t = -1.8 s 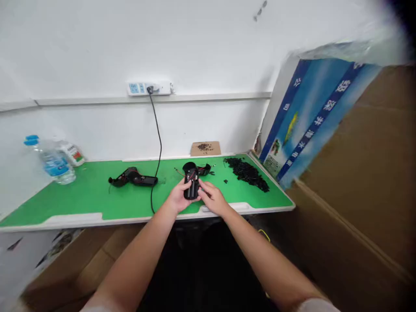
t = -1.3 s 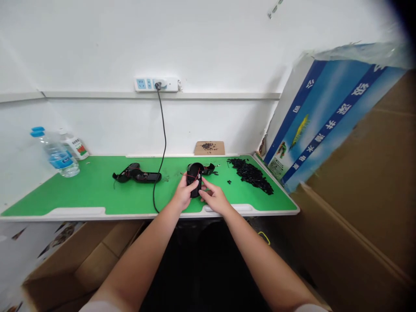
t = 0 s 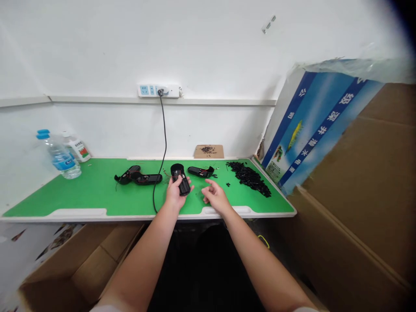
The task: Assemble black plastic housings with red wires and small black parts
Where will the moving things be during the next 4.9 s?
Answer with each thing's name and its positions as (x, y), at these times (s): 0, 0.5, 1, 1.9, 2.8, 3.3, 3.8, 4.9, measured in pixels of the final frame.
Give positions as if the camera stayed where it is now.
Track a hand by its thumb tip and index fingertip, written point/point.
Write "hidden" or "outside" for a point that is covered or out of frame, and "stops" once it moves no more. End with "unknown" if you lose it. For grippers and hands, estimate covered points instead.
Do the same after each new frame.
black plastic housing with red wires: (202, 172) (202, 172) (202, 172) (200, 173) (208, 168) (213, 185) (210, 186) (207, 179)
left hand: (182, 175)/(180, 175) (184, 176)/(180, 174) (194, 183)/(188, 173) (189, 178)/(184, 177) unknown
right hand: (202, 189)/(205, 181) (202, 190)/(203, 184) (202, 190)/(203, 185) (205, 181)/(204, 170) (218, 173)/(216, 171) (216, 176)/(213, 178) (214, 177)/(210, 179) (205, 192)/(202, 182)

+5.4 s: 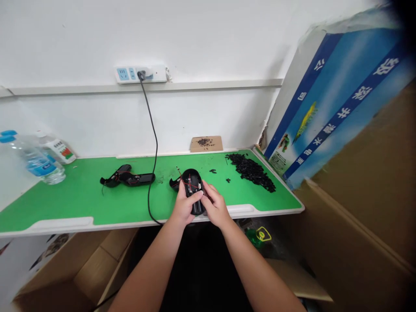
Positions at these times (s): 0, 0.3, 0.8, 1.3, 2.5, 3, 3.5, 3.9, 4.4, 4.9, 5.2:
black plastic housing with red wires: (194, 191) (195, 191) (194, 191) (194, 190) (189, 188) (190, 185) (185, 192) (192, 193) (194, 192) (203, 192) (201, 190)
small black plastic part: (228, 180) (228, 180) (228, 180) (228, 180) (228, 180) (228, 180) (228, 180) (227, 178) (232, 176) (209, 182) hidden
left hand: (202, 192)/(192, 178) (202, 193)/(193, 179) (201, 193)/(191, 178) (201, 199)/(188, 174) (195, 193)/(182, 175) unknown
right hand: (201, 195)/(199, 181) (203, 197)/(201, 183) (202, 194)/(198, 184) (205, 189)/(202, 186) (198, 192)/(196, 195) (186, 212)/(181, 209) (188, 198)/(181, 196) (226, 180)/(227, 175) (230, 173)/(230, 176) (208, 184)/(207, 181) (207, 183)/(204, 181)

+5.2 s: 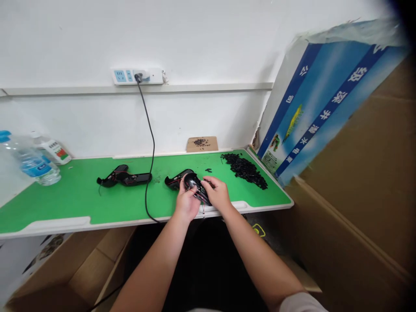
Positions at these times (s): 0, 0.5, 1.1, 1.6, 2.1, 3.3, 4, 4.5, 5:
black plastic housing with red wires: (198, 189) (209, 188) (207, 186) (202, 184) (206, 184) (205, 172) (192, 166) (202, 168) (203, 171)
left hand: (198, 187)/(188, 176) (209, 188)/(206, 180) (201, 183)/(205, 177) (200, 182)/(201, 176) (202, 186)/(203, 176) (206, 188)/(211, 172) (189, 178)/(184, 162) (195, 180)/(193, 164) (195, 179)/(198, 167)
right hand: (203, 182)/(200, 180) (210, 182)/(207, 181) (209, 180)/(208, 181) (207, 180)/(202, 180) (209, 179)/(205, 175) (208, 175)/(206, 176) (215, 184)/(216, 178) (233, 178)/(230, 178) (231, 184)/(231, 179)

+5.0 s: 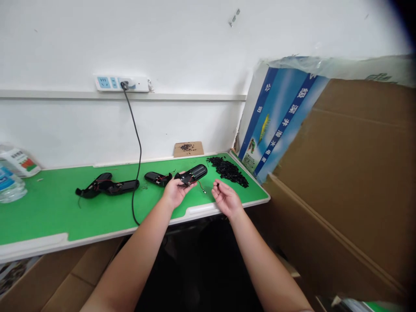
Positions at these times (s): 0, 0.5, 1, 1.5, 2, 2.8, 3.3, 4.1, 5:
black plastic housing with red wires: (192, 175) (193, 178) (194, 180) (199, 183) (199, 184) (199, 186) stops
left hand: (185, 183)/(186, 171) (185, 185)/(188, 173) (187, 186)/(189, 175) (191, 190)/(193, 177) (192, 191)/(194, 178) (193, 192)/(195, 179) (194, 190)/(195, 180) (195, 185)/(196, 181) (193, 186)/(193, 186)
right hand: (218, 185)/(218, 180) (218, 186)/(221, 184) (219, 183)/(220, 182) (219, 187)/(219, 182) (219, 185)/(219, 183) (211, 185)/(211, 184) (198, 182)/(195, 181) stops

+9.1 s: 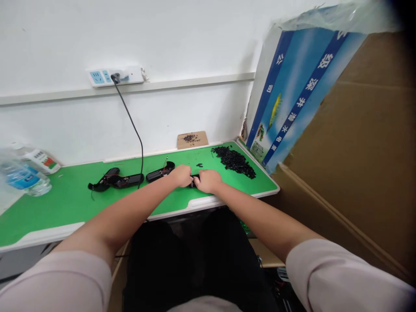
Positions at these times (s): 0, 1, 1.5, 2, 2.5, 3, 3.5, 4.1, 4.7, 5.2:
right hand: (195, 178)/(201, 178) (194, 178)/(200, 178) (194, 177)/(200, 178) (193, 177)/(199, 178) (194, 181)/(195, 178) (196, 178)/(193, 177) (195, 177)/(194, 177) (195, 179)/(193, 178) stops

